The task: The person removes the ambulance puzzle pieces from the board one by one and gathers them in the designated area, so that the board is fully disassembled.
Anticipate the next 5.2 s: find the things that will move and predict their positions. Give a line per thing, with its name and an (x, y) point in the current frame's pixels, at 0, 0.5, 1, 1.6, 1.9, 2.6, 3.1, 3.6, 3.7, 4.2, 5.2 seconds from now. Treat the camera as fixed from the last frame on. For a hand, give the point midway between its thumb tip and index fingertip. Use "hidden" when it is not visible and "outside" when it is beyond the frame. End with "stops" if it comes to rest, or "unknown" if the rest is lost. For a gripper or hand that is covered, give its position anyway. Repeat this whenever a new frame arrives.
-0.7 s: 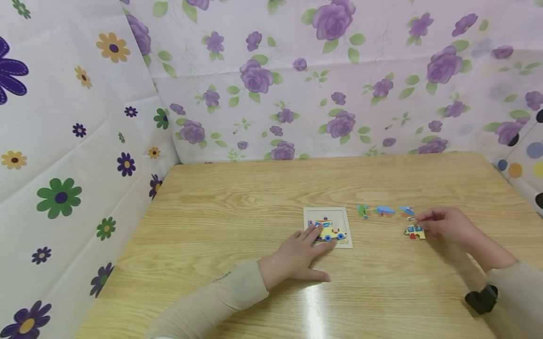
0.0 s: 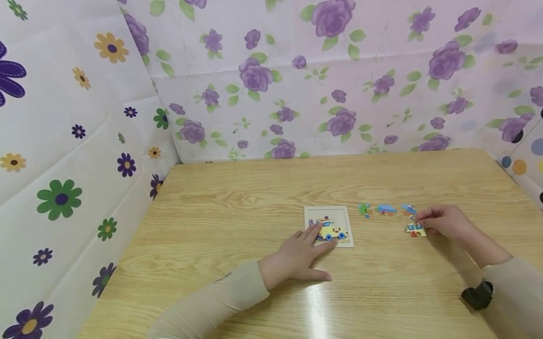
yellow puzzle piece with window and red siren: (327, 225) (327, 225) (327, 225) (327, 225) (327, 225) (327, 225) (327, 225) (327, 224) (328, 223) (342, 216) (379, 219)
right hand: (410, 219) (408, 218) (402, 209) (366, 206) (349, 209) (327, 220) (327, 219) (325, 216) (326, 215) (340, 207) (375, 209)

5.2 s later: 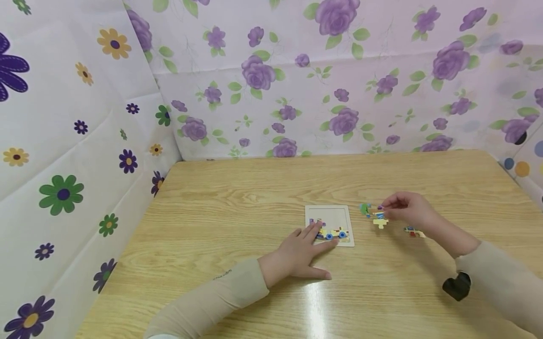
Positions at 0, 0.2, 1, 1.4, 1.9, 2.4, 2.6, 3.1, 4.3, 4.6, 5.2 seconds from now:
yellow puzzle piece with window and red siren: (380, 218) (385, 222) (391, 226) stops
right hand: (376, 209) (381, 212) (384, 218) (385, 217) (385, 215) (380, 213) (373, 212) (346, 209) (316, 217) stops

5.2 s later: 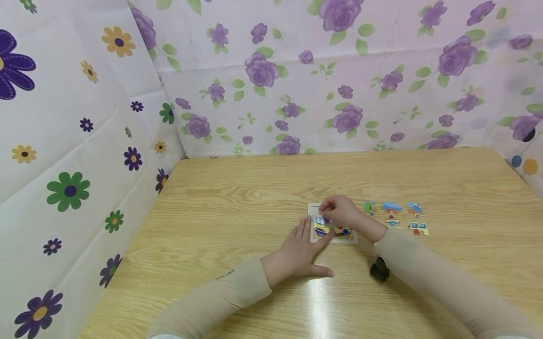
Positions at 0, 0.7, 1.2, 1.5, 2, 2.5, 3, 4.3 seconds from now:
puzzle piece with blue cartoon eyes: (321, 220) (321, 220) (324, 219) (332, 216) (352, 212) (368, 217) (372, 224) (372, 224)
right hand: (317, 211) (318, 211) (321, 210) (328, 206) (348, 203) (363, 207) (368, 214) (368, 214)

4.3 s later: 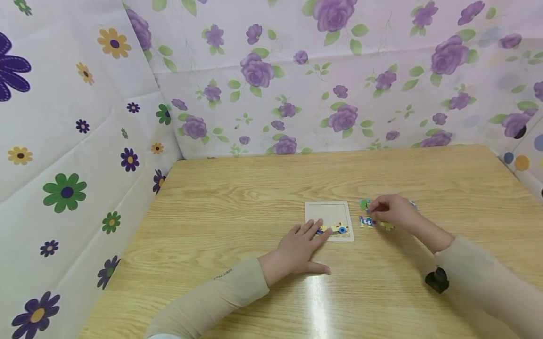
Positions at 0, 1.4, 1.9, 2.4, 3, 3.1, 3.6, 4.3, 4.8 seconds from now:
corner puzzle piece with blue rear wheel: (342, 230) (341, 230) (342, 229) (343, 229) (360, 226) (365, 227) (393, 233) (415, 237) (422, 242)
right hand: (364, 212) (336, 223) (335, 219) (339, 221) (355, 218) (359, 219) (387, 224) (408, 228) (413, 234)

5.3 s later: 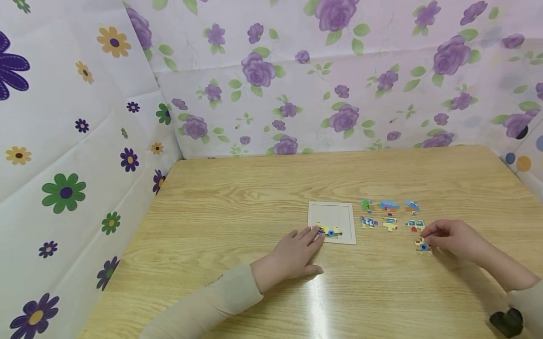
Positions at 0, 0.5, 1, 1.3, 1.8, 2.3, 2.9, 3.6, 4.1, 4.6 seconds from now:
yellow puzzle piece with blue front wheel: (332, 233) (332, 233) (332, 233) (332, 233) (332, 233) (329, 230) (331, 230) (345, 227) (376, 226) (392, 236)
right hand: (415, 236) (407, 229) (376, 221) (357, 222) (338, 226) (331, 230) (332, 225) (346, 221) (374, 221) (389, 228)

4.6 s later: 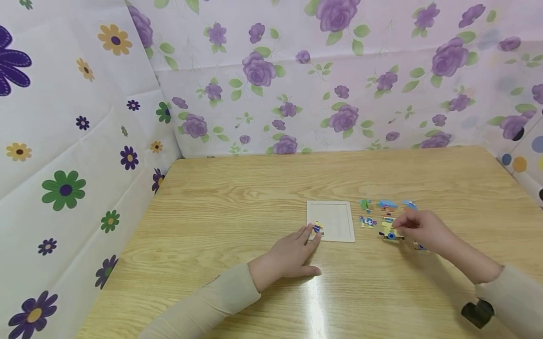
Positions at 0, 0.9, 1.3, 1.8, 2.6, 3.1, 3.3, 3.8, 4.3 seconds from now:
right hand: (387, 227) (393, 234) (390, 230) (378, 216) (335, 214) (319, 222) (318, 223) (319, 221) (320, 217)

